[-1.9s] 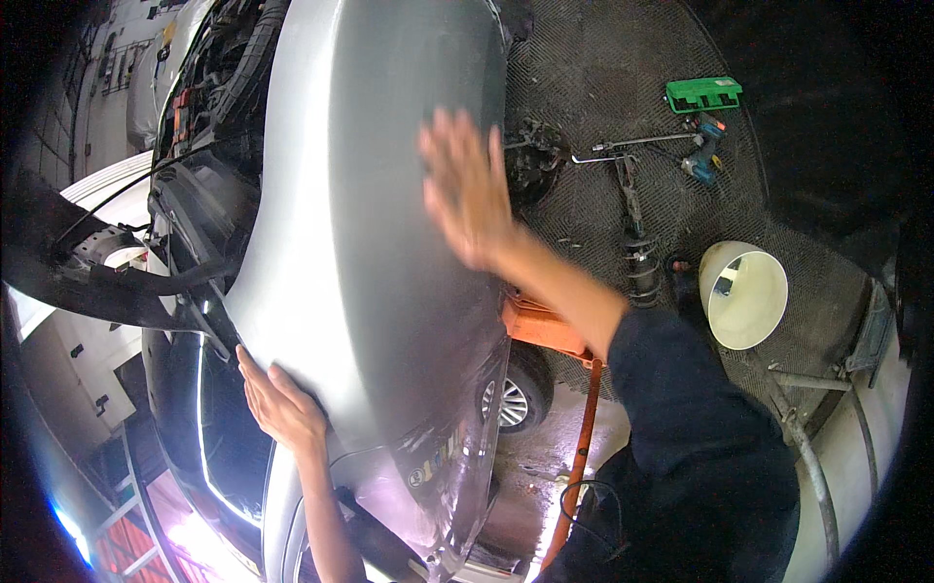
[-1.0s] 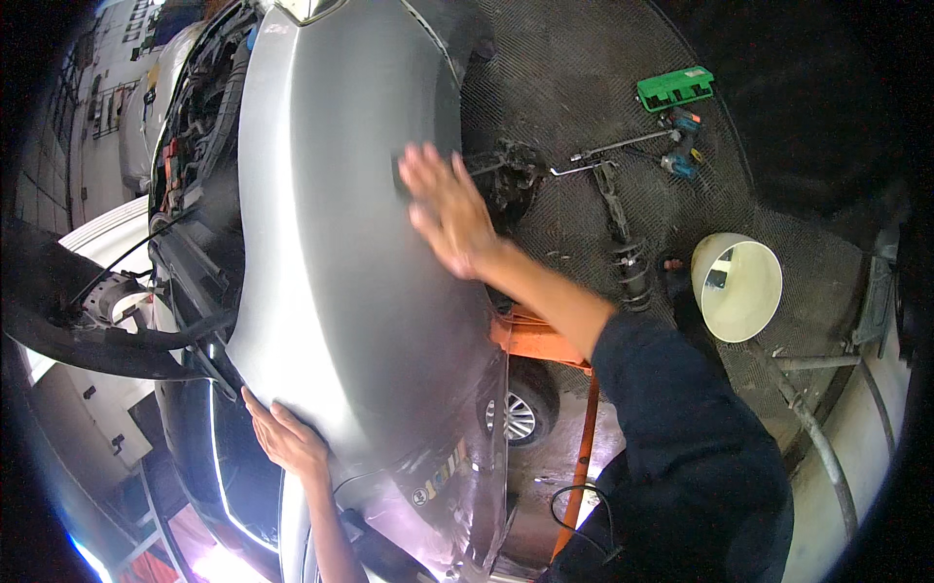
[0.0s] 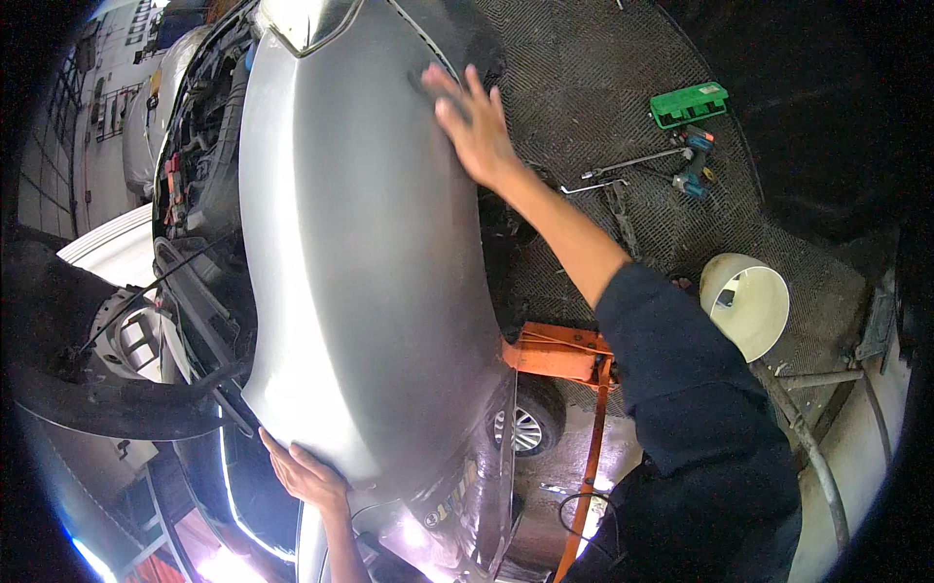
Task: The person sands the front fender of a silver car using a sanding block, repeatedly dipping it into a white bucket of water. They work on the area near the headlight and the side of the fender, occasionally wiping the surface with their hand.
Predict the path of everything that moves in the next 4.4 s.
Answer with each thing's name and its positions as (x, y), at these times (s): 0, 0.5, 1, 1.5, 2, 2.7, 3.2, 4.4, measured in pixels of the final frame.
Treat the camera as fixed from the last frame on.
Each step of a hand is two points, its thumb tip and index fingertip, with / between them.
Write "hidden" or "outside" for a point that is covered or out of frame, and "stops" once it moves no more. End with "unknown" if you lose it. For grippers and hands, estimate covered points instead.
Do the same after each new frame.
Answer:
dark grey sandpaper sheet: (438, 92) (401, 151) (408, 65) (420, 109) (437, 119) (400, 136) (440, 251) (458, 225)
right hand: (431, 129)/(422, 96) (415, 152)/(408, 109) (395, 110)/(399, 63) (409, 116)/(416, 74) (431, 139)/(437, 90) (411, 166)/(397, 115) (415, 265)/(420, 205) (466, 210)/(451, 186)

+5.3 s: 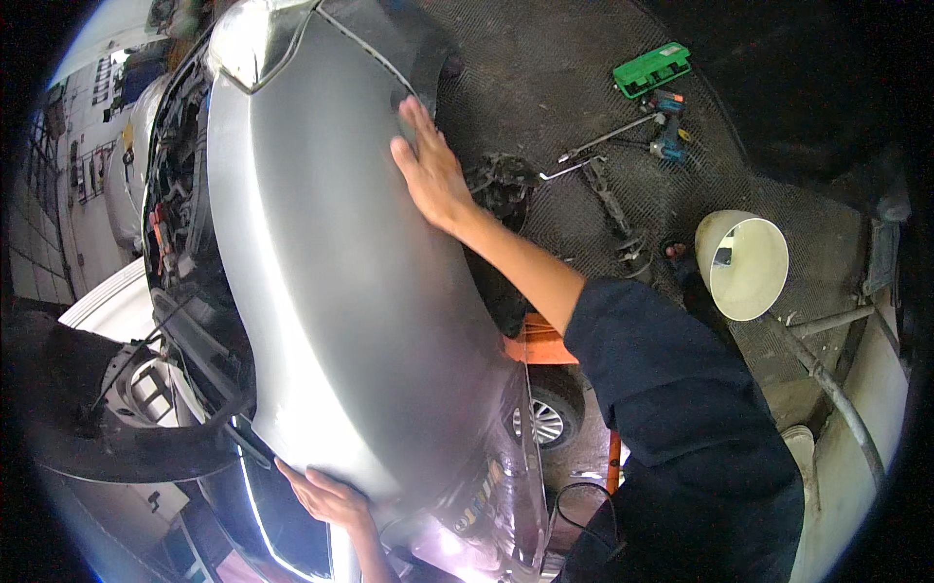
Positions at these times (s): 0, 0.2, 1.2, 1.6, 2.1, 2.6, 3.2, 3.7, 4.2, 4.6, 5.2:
dark grey sandpaper sheet: (409, 125) (422, 138) (447, 228) (456, 244) (459, 227) (427, 249) (479, 294) (510, 322) (510, 361) (489, 391) (491, 391)
left hand: (306, 475)/(274, 464) (306, 476)/(274, 465) (304, 473)/(271, 461) (304, 476)/(273, 464) (303, 476)/(272, 466) (299, 473)/(268, 462) (297, 465)/(268, 453) stops
right hand: (399, 160)/(411, 120) (415, 161)/(405, 127) (438, 216)/(424, 176) (448, 232)/(431, 198) (447, 239)/(431, 201) (434, 279)/(415, 237) (396, 185)/(399, 129) (502, 364)/(517, 327) (499, 356)/(505, 326) (470, 395)/(478, 349) (475, 395)/(465, 350)

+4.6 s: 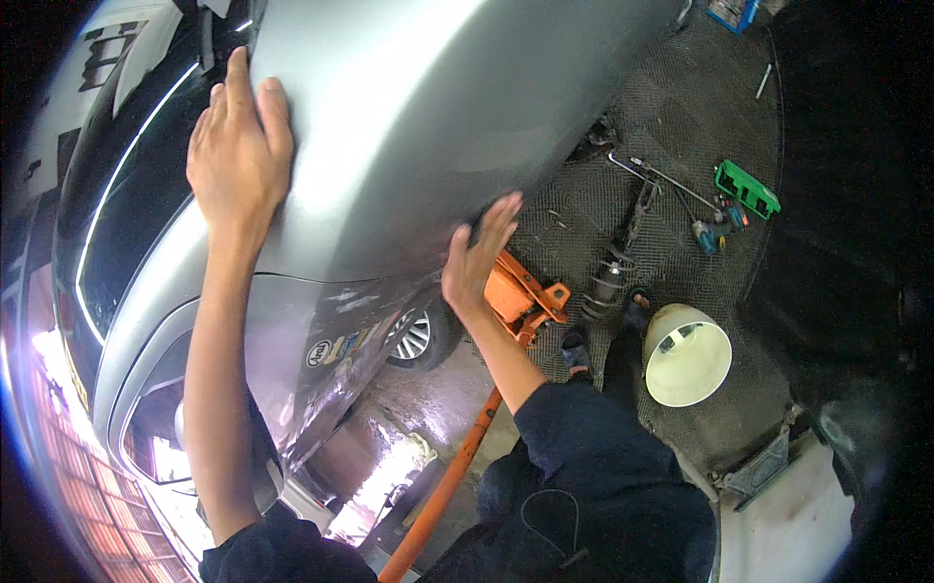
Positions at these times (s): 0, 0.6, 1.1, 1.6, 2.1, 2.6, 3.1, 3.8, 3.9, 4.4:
dark grey sandpaper sheet: (485, 226) (483, 229) (633, 11) (411, 266) (365, 248) (431, 243) (553, 238) (518, 198) (522, 207) (508, 198)
left hand: (261, 94)/(229, 63) (256, 92)/(225, 64) (255, 79)/(225, 54) (259, 88)/(227, 64) (273, 70)/(241, 42) (263, 80)/(229, 57) stops
right hand: (467, 212)/(512, 181) (463, 220)/(501, 171) (614, 23)/(635, 4) (387, 265)/(431, 226) (324, 281)/(370, 221) (407, 237)/(440, 196) (541, 229)/(544, 230) (476, 200)/(484, 180) (462, 206)/(472, 184) (428, 200)/(469, 161)

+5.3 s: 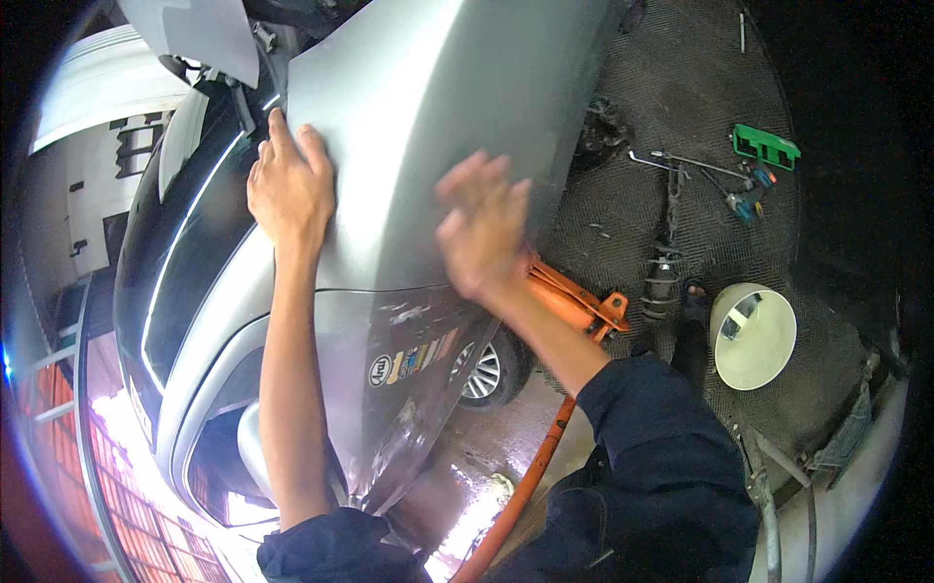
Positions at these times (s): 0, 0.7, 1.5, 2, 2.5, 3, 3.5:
dark grey sandpaper sheet: (474, 192) (462, 109) (550, 19) (526, 75) (492, 198) (597, 95) hidden
left hand: (302, 132)/(270, 119) (304, 128)/(271, 114) (302, 132)/(270, 120) (299, 133)/(269, 118) (293, 132)/(263, 118) (293, 130)/(264, 114) (282, 139)/(256, 122)
right hand: (428, 230)/(425, 184) (448, 171)/(438, 150) (514, 61)/(520, 22) (494, 136)/(494, 97) (470, 225)/(479, 189) (614, 108)/(591, 115) (567, 25)/(576, 2)

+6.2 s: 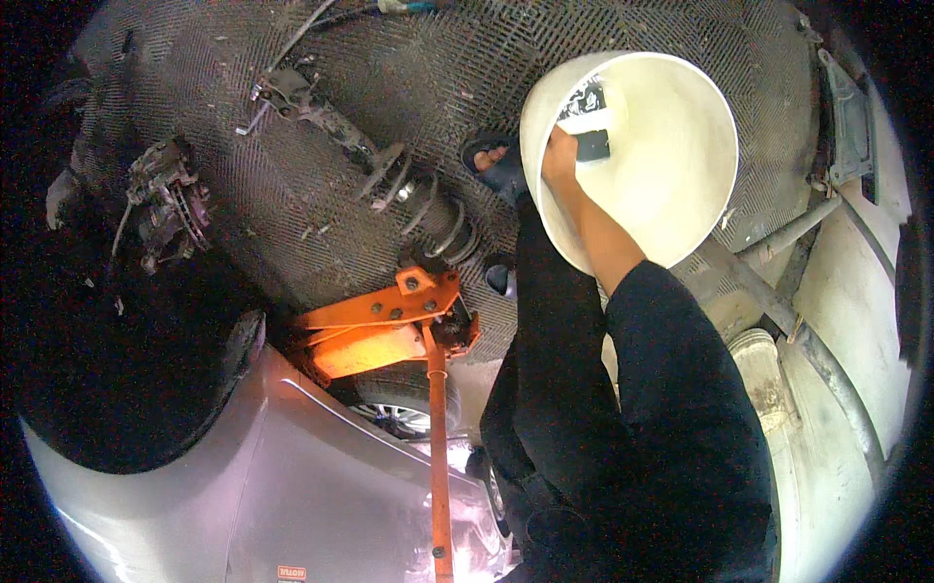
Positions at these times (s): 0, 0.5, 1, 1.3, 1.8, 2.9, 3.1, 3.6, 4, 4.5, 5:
dark grey sandpaper sheet: hidden hidden (586, 176) (623, 209) hidden (134, 532) (146, 535) (179, 523) (177, 520) (173, 517) (170, 515)
right hand: (533, 124)/(534, 119) (583, 161)/(589, 159) (581, 154)/(575, 152) (643, 194)/(628, 176) (131, 538)/(102, 543) unknown

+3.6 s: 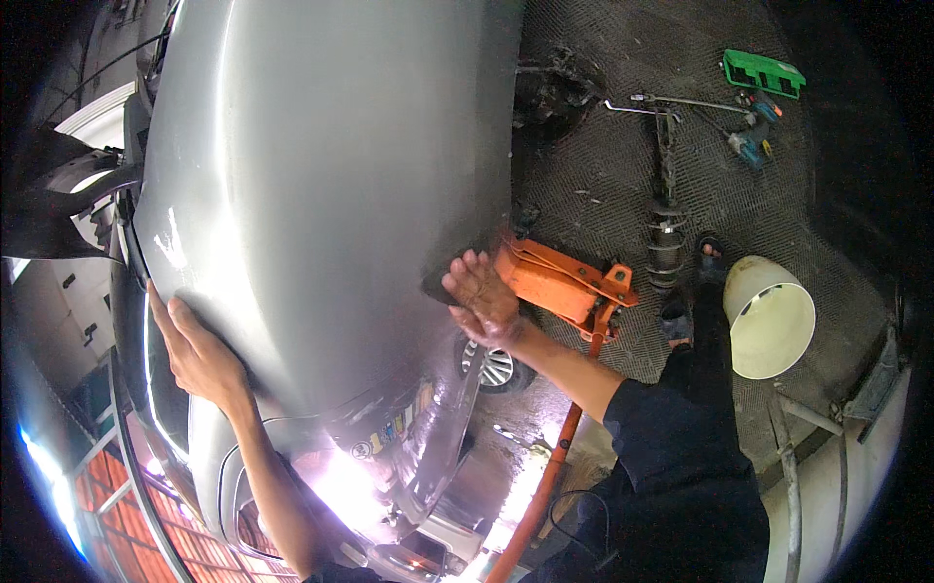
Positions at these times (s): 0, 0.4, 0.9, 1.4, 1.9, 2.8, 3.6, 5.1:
dark grey sandpaper sheet: (450, 278) (447, 275) (444, 270) (441, 265) (414, 281) hidden outside (382, 176)
left hand: (169, 307)/(149, 289) (169, 292)/(146, 274) (170, 311)/(149, 292) (169, 306)/(146, 287) (169, 301)/(148, 284) (177, 291)/(153, 277) (187, 294)/(162, 280) (197, 276)/(171, 271)
right hand: (450, 288)/(442, 255) outside outside (445, 266)/(419, 257) (418, 285)/(384, 266) (370, 4)/outside (304, 8)/outside (332, 203)/(402, 89)

